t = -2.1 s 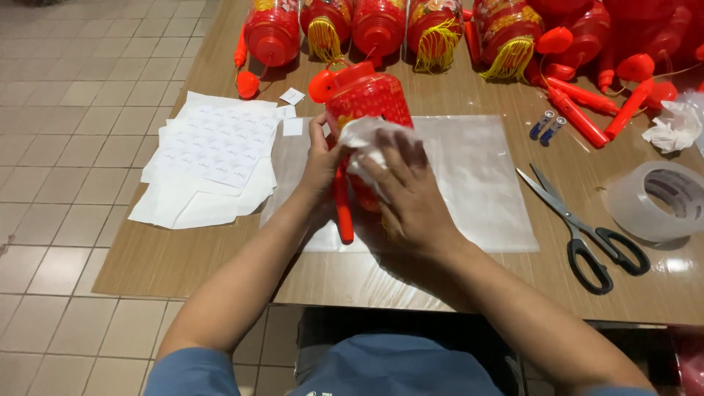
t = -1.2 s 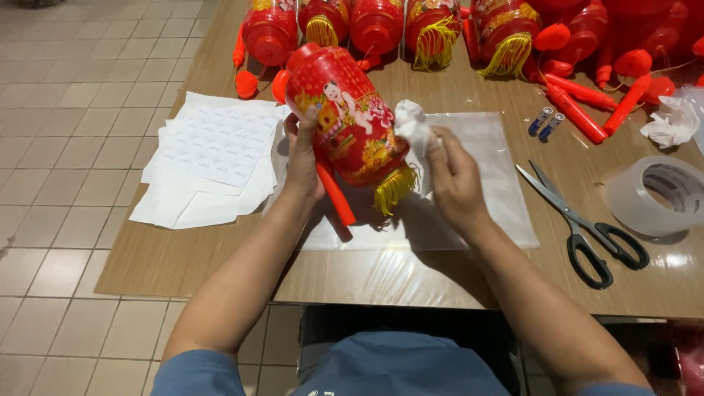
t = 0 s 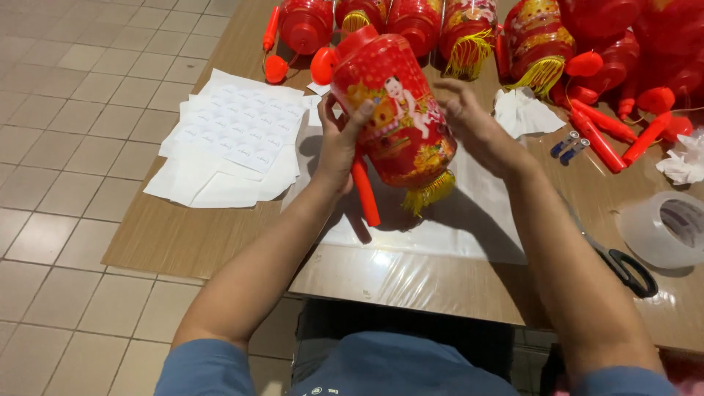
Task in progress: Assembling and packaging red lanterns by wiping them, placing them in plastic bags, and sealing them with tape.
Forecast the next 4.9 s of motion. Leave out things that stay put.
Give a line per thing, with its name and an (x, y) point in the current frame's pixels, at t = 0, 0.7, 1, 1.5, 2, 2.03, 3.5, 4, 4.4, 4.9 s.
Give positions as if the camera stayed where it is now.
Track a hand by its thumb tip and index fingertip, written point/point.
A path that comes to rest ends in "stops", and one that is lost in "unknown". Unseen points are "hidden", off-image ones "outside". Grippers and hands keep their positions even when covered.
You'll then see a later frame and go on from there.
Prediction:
red printed lantern with yellow tassel and handle: (393, 110) (479, 86) (455, 97) (373, 69) (222, 32) (221, 33) (221, 37) (246, 36) (248, 25) (193, 27)
clear plastic bag: (412, 192) (412, 192) (412, 192) (412, 192) (412, 192) (412, 192) (444, 211) (422, 198) (413, 199) (413, 83)
small red plastic cap on a string: hidden hidden hidden hidden (393, 113) (391, 113) (409, 102) stops
left hand: (371, 100)/(342, 87) (395, 129)/(385, 107) (402, 132)/(408, 112) (332, 110)/(342, 68) (203, 79)/(256, 30) (201, 79)/(254, 29) (189, 82)/(255, 32) (203, 79)/(266, 30) (200, 76)/(260, 26) (175, 66)/(237, 24)
right hand: (437, 101)/(428, 84) (497, 126)/(498, 77) (471, 138)/(477, 93) (482, 118)/(471, 90) (395, 131)/(391, 124) (394, 128)/(390, 121) (358, 284)/(354, 236) (424, 150)/(425, 126) (416, 153)/(421, 139) (494, 38)/(493, 28)

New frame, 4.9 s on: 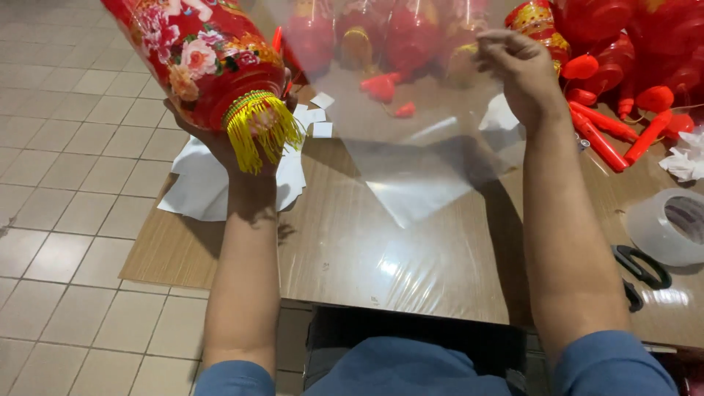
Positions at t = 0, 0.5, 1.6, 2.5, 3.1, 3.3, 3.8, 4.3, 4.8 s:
red printed lantern with yellow tassel and handle: (198, 53) (268, 62) (449, 130) (454, 143) (522, 125) (613, 155) (587, 237) (558, 261) (526, 312)
clear plastic bag: (407, 93) (437, 155) (427, 175) (427, 175) (427, 175) (430, 173) (432, 166) (426, 166) (435, 167)
left hand: (182, 89)/(238, 47) (215, 88)/(269, 55) (402, 188)/(414, 126) (420, 191)/(440, 150) (419, 180)/(426, 139) (423, 281)/(454, 234) (445, 221)/(465, 209) (450, 219)/(475, 195) (448, 223)/(472, 208)
right hand: (483, 47)/(482, 38) (501, 126)/(497, 121) (482, 180)/(434, 162) (499, 193)/(450, 158) (548, 183)/(507, 138) (632, 231)/(605, 156) (602, 328)/(591, 245) (592, 369)/(563, 274) (567, 388)/(547, 279)

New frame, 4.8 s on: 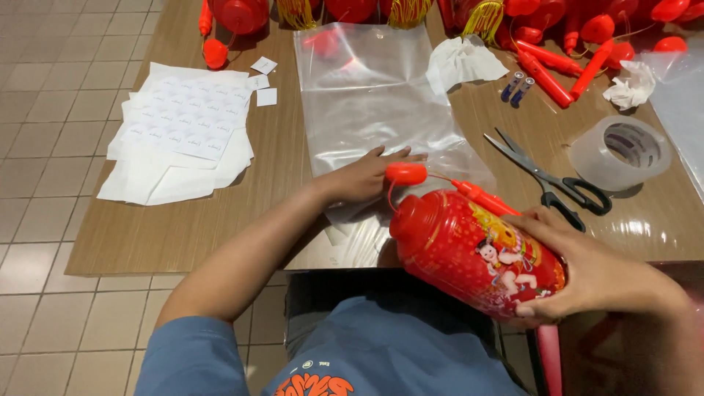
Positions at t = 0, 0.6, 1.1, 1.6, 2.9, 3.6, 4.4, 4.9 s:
red printed lantern with yellow tassel and handle: (481, 253) (490, 243) (483, 224) (470, 216) (421, 161) (398, 141) (385, 118) (396, 104)
clear plastic bag: (380, 119) (377, 121) (374, 105) (372, 113) (374, 111) (389, 130) (402, 129) (421, 145)
left hand: (402, 177)/(426, 159) (419, 138)/(441, 128) (439, 136)/(459, 124) (457, 184)/(462, 156) (479, 229)/(485, 196) (443, 245)/(495, 202) (508, 274)/(538, 249) (497, 293)/(532, 267)
right hand: (519, 316)/(500, 219) (520, 293)/(518, 207) (502, 263)/(511, 198) (486, 247)/(490, 184) (433, 236)/(450, 176) (439, 213)/(456, 179) (400, 190)/(443, 167) (397, 168)/(459, 159)

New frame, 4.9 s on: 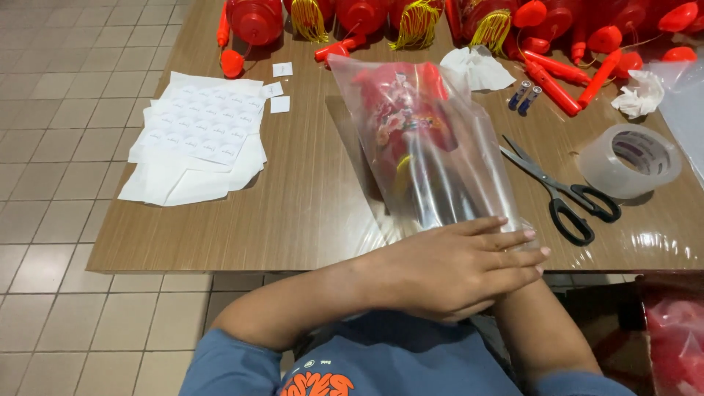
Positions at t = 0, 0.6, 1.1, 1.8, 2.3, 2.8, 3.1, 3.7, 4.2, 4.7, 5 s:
red printed lantern with yellow tassel and handle: (405, 112) (404, 111) (398, 108) (397, 99) stops
clear plastic bag: (429, 152) (431, 156) (422, 148) (428, 136) (424, 142) stops
roll of clear tape: (629, 161) (629, 161) (629, 161) (629, 161) (629, 161) (630, 148) (593, 116) (435, 205) (417, 212) stops
left hand: (504, 296)/(539, 271) (458, 272)/(493, 247) (441, 265)/(470, 244) (449, 239)/(476, 237) (411, 220)/(427, 208) (368, 93)/(382, 84) (451, 94)/(462, 77) (440, 162)/(441, 161) (427, 177)/(429, 178) (429, 202)/(427, 176) (432, 206)/(428, 172)
right hand: (406, 174)/(467, 166) (413, 154)/(450, 117) (426, 197)/(443, 161) (425, 237)/(426, 188) (568, 224)/(536, 212) (608, 144)/(626, 139) (619, 116)/(611, 90) (437, 217)/(440, 201) (432, 228)/(437, 200) (578, 219)/(575, 198) (573, 235)/(574, 208)

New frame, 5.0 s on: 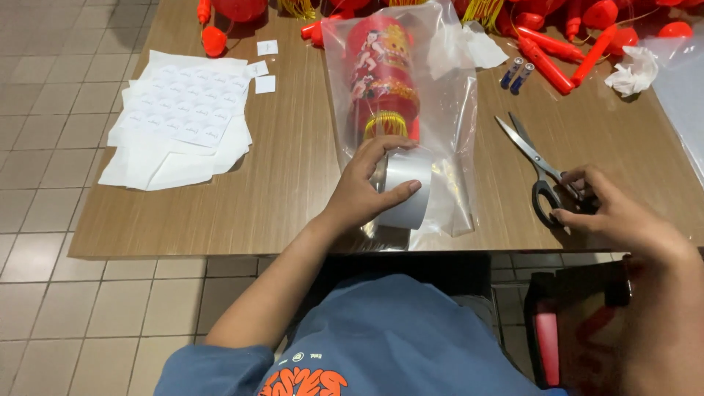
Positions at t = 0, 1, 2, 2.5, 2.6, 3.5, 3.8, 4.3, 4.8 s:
black-handled scissors: (543, 167) (566, 196) (501, 158) (500, 157) (500, 157) (499, 160) (454, 171) (440, 180) (433, 180)
left hand: (416, 184)/(412, 149) (418, 176)/(413, 145) (419, 176)/(415, 144) (418, 179)/(414, 145) (418, 180)/(413, 143) (413, 178)/(369, 119) (405, 162)/(361, 112) (406, 154)/(380, 112) (404, 165)/(381, 150)
right hand: (560, 213)/(562, 186) (571, 236)/(590, 189) (526, 201)/(520, 156) (528, 189)/(520, 155) (530, 189)/(520, 156) (483, 200)/(490, 163) (426, 199)/(445, 171) (397, 209)/(433, 180) (398, 210)/(435, 186)

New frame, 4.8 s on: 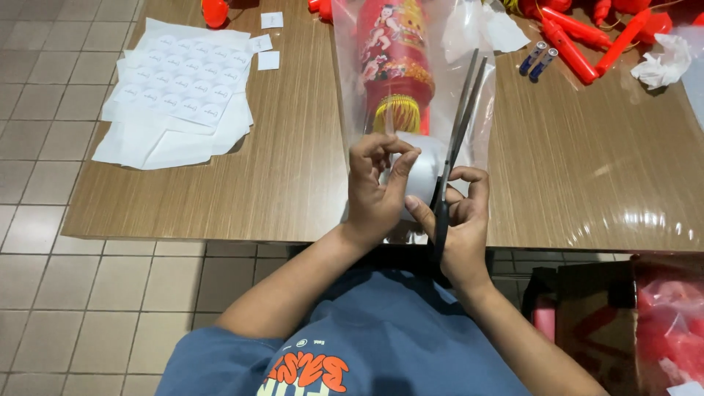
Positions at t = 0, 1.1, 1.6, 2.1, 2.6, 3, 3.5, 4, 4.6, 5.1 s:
black-handled scissors: (447, 171) (528, 176) (505, 150) (510, 145) (510, 151) (506, 152) (508, 146) (510, 145) (513, 154) (565, 154)
left hand: (416, 153)/(393, 137) (422, 160)/(367, 78) (424, 161)/(370, 78) (425, 161)/(369, 78) (427, 162)/(370, 78) (425, 161)/(370, 78) (427, 163)/(370, 75) (426, 165)/(369, 78) (427, 174)/(364, 80) (421, 180)/(350, 102)
right hand: (407, 201)/(447, 177) (526, 226)/(542, 163) (516, 196)/(521, 156) (527, 194)/(523, 147) (521, 202)/(521, 151) (519, 199)/(517, 152) (527, 191)/(521, 146) (529, 179)/(525, 147) (535, 199)/(541, 136) (568, 179)/(583, 160)

